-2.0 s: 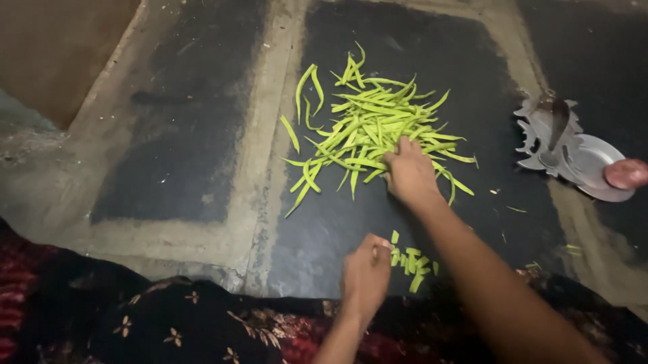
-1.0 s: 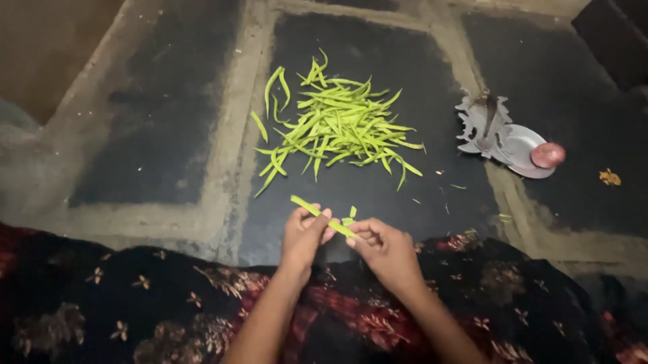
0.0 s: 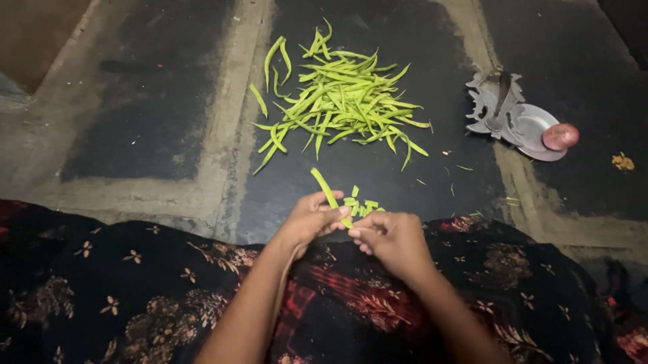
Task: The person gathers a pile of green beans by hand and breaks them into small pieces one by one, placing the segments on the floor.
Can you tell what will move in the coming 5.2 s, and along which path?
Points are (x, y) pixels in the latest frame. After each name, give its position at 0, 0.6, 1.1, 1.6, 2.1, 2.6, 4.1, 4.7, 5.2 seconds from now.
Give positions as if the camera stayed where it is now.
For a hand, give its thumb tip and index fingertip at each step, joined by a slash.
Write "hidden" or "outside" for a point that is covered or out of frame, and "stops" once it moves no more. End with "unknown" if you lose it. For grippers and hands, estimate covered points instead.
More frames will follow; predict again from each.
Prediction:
long green bean: (331, 197) (348, 204) (360, 198) (330, 189) (325, 195) (355, 202) (355, 198) (349, 201) (327, 190)
left hand: (347, 209)/(342, 196) (356, 208)/(362, 213) (356, 203)/(353, 215) (336, 188)/(343, 194) (336, 192)/(298, 173) (354, 203)/(352, 216) (348, 193)/(355, 211) (346, 197)/(348, 208) (323, 180)/(341, 195)
right hand: (354, 232)/(354, 233) (349, 244)/(348, 246) (351, 233)/(350, 233) (444, 189)/(474, 165) (348, 212)/(345, 201) (365, 207)/(363, 197) (379, 203)/(379, 195) (355, 208)/(357, 206) (429, 181)/(426, 181)

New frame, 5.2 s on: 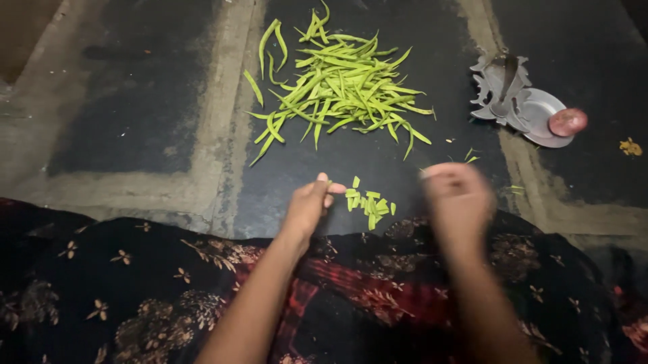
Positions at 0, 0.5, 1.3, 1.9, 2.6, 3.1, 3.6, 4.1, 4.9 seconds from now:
long green bean: (328, 186) (345, 206) (356, 206) (358, 201) (348, 203) (335, 201) (337, 203) (327, 192) (329, 187)
left hand: (324, 176)/(343, 191) (334, 180)/(357, 215) (354, 189)/(358, 209) (356, 192)/(356, 216) (344, 195)/(342, 210) (332, 193)/(340, 204) (330, 195)/(334, 195) (320, 186)/(320, 188) (325, 186)/(327, 190)
right hand: (437, 177)/(433, 177) (365, 211)/(361, 185) (361, 211)/(363, 204) (394, 193)/(393, 189) (350, 215)/(350, 213) (499, 192)/(523, 192) (385, 206)/(368, 185) (401, 170)/(390, 171) (387, 196)/(383, 187)

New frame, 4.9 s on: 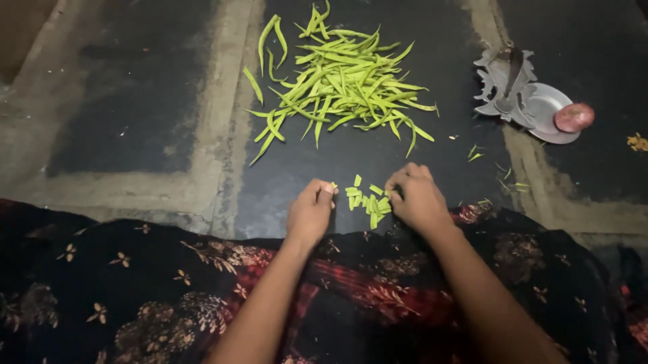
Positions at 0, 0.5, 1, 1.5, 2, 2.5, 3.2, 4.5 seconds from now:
long green bean: (333, 188) (331, 192) (348, 202) (352, 206) (355, 205) (340, 193) (348, 197) (351, 210)
left hand: (329, 187)/(332, 191) (346, 191)/(341, 191) (361, 207)/(355, 203) (361, 209)/(355, 208) (370, 212)/(364, 209) (349, 199)/(346, 196) (359, 201)/(361, 207) (346, 202)/(351, 212)
right hand: (392, 197)/(388, 188) (379, 192)/(381, 184) (373, 197)/(363, 192) (367, 201)/(359, 192) (368, 204)/(361, 200) (381, 195)/(375, 187) (377, 200)/(372, 195) (356, 225)/(348, 205)

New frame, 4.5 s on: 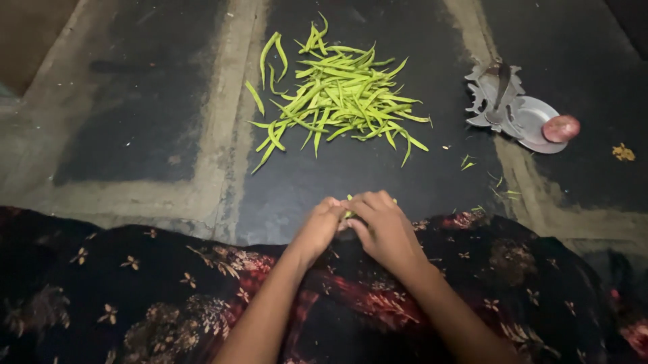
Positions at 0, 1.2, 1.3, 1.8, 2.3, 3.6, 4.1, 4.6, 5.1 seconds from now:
long green bean: (347, 211) (362, 197) (362, 196) (358, 197) (360, 205) (346, 203) (355, 201) stops
left hand: (343, 204)/(347, 214) (358, 187)/(360, 208) (357, 188)/(360, 208) (357, 191)/(358, 216) (357, 191)/(362, 214) (337, 179)/(347, 215) (350, 200)/(350, 210) (350, 202)/(352, 206) (349, 193)/(353, 211)
right hand: (352, 224)/(345, 205) (372, 195)/(366, 197) (373, 194)/(367, 196) (389, 199)/(386, 196) (367, 207)/(369, 201) (352, 210)/(348, 191) (361, 204)/(365, 197) (358, 214)/(359, 207) (364, 202)/(363, 198)

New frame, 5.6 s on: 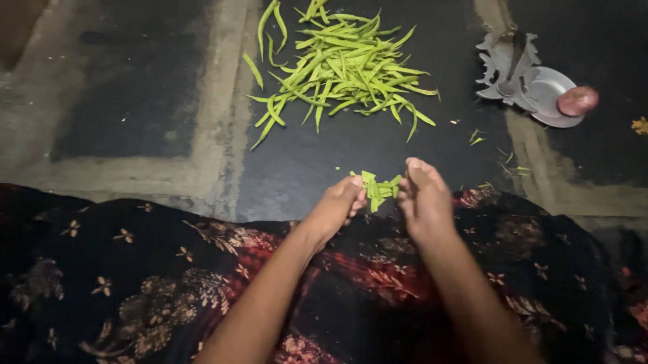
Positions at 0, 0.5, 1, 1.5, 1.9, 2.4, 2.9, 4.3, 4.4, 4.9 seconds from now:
slender green bean: (414, 124) (414, 124) (414, 124) (414, 124) (414, 124) (414, 124) (414, 124) (366, 192) (365, 195) (364, 179)
left hand: (360, 179)/(360, 198) (357, 178)/(364, 196) (353, 174)/(351, 193) (338, 154)/(339, 176) (362, 167)/(362, 159) (335, 144)/(336, 148) (334, 145)/(339, 150) (365, 196)/(363, 187) (363, 195)/(362, 190) (360, 172)/(365, 171)
right hand: (409, 166)/(405, 165) (372, 187)/(373, 179) (363, 189)/(366, 190) (404, 187)/(397, 185) (509, 165)/(512, 163) (451, 122)/(450, 110) (421, 127)/(423, 115) (374, 191)/(370, 192) (376, 193)/(370, 196) (372, 183)/(364, 186)

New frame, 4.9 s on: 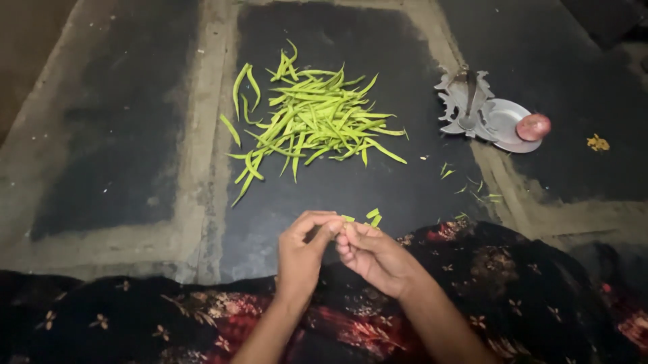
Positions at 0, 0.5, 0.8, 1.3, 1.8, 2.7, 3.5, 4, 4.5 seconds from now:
slender green bean: (342, 223) (321, 209) (328, 219) (341, 223) (343, 225) (338, 235) (327, 231) (334, 235) (342, 234)
left hand: (335, 221)/(340, 219) (308, 197)/(332, 205) (320, 204)/(329, 213) (337, 218)/(338, 228) (336, 208)/(346, 226) (336, 212)/(341, 234) (317, 208)/(336, 235) (328, 217)/(332, 221) (340, 237)/(337, 235)
right hand: (350, 228)/(342, 231) (453, 183)/(457, 177) (368, 218)/(365, 196) (348, 227)/(346, 222) (353, 216)/(349, 212) (355, 223)/(354, 207) (480, 189)/(462, 185) (338, 233)/(336, 235) (351, 235)/(347, 223)

